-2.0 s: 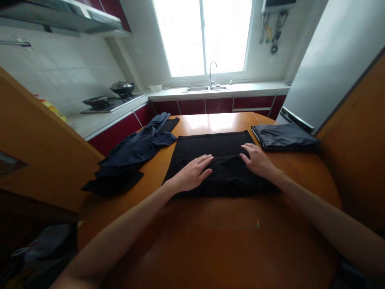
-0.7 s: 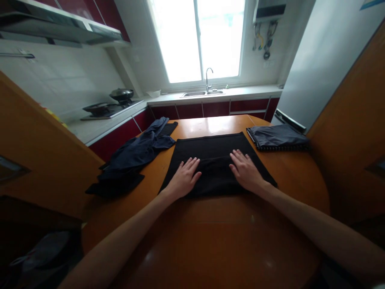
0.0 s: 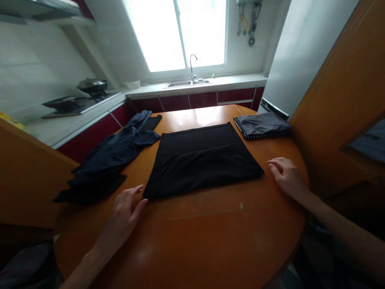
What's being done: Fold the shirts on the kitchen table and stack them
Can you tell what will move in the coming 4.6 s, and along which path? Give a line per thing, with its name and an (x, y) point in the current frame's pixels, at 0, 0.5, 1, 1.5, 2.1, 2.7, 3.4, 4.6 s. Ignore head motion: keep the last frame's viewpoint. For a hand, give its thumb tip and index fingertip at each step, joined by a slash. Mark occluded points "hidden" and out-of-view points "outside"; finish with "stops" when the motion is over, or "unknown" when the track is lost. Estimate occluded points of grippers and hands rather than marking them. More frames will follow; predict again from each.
black shirt: (201, 160) (203, 160) (202, 178) stops
left hand: (149, 199)/(147, 186) (150, 200)/(149, 203) (132, 219)/(130, 227) (167, 175)/(164, 177) (176, 179)/(178, 166) (152, 196)/(152, 183) (139, 211)/(137, 212) (194, 189)/(197, 170)
right hand: (268, 164)/(265, 163) (258, 175)/(259, 178) unknown

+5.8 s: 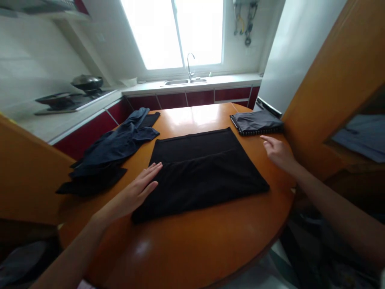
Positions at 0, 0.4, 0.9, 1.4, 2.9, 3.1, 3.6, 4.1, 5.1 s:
black shirt: (199, 170) (200, 172) (202, 174) (202, 172) (203, 182) (203, 182) (203, 182) (199, 164) (198, 166)
left hand: (157, 181)/(162, 165) (164, 147)/(163, 143) (159, 143)/(159, 140) (151, 144)/(151, 143) (131, 204)/(142, 197) (175, 173)/(181, 164) (197, 209)/(202, 183) (189, 187)/(197, 173) (201, 157)/(202, 147)
right hand: (263, 142)/(257, 137) (228, 134)/(228, 133) (227, 130)/(228, 126) (234, 130)/(233, 129) (265, 181)/(257, 181) (228, 158)/(220, 153) (217, 187)/(212, 168) (216, 179)/(210, 164) (225, 144)/(230, 138)

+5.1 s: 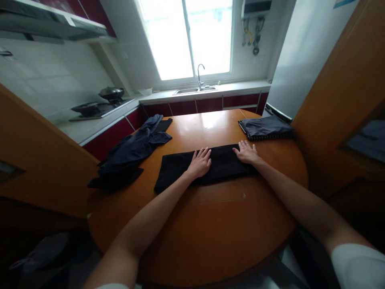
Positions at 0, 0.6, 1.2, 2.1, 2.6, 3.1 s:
left hand: (211, 159)/(211, 150) (211, 160)/(212, 150) (183, 164)/(180, 155) (217, 166)/(215, 154) stops
right hand: (233, 148)/(239, 142) (212, 161)/(210, 150) (216, 156)/(218, 147) (218, 157)/(220, 147) (242, 143)/(245, 140) (242, 148)/(248, 150)

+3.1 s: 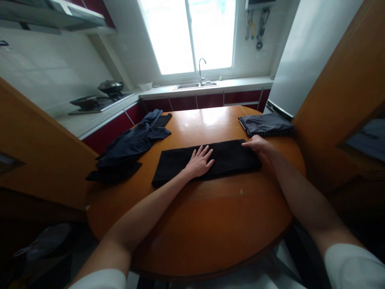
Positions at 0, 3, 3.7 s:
black shirt: (206, 161) (185, 165) (182, 164)
left hand: (214, 160)/(213, 150) (170, 143)/(180, 143) (177, 157)/(176, 144)
right hand: (241, 145)/(246, 147) (170, 152)/(175, 148) (205, 141)/(204, 144)

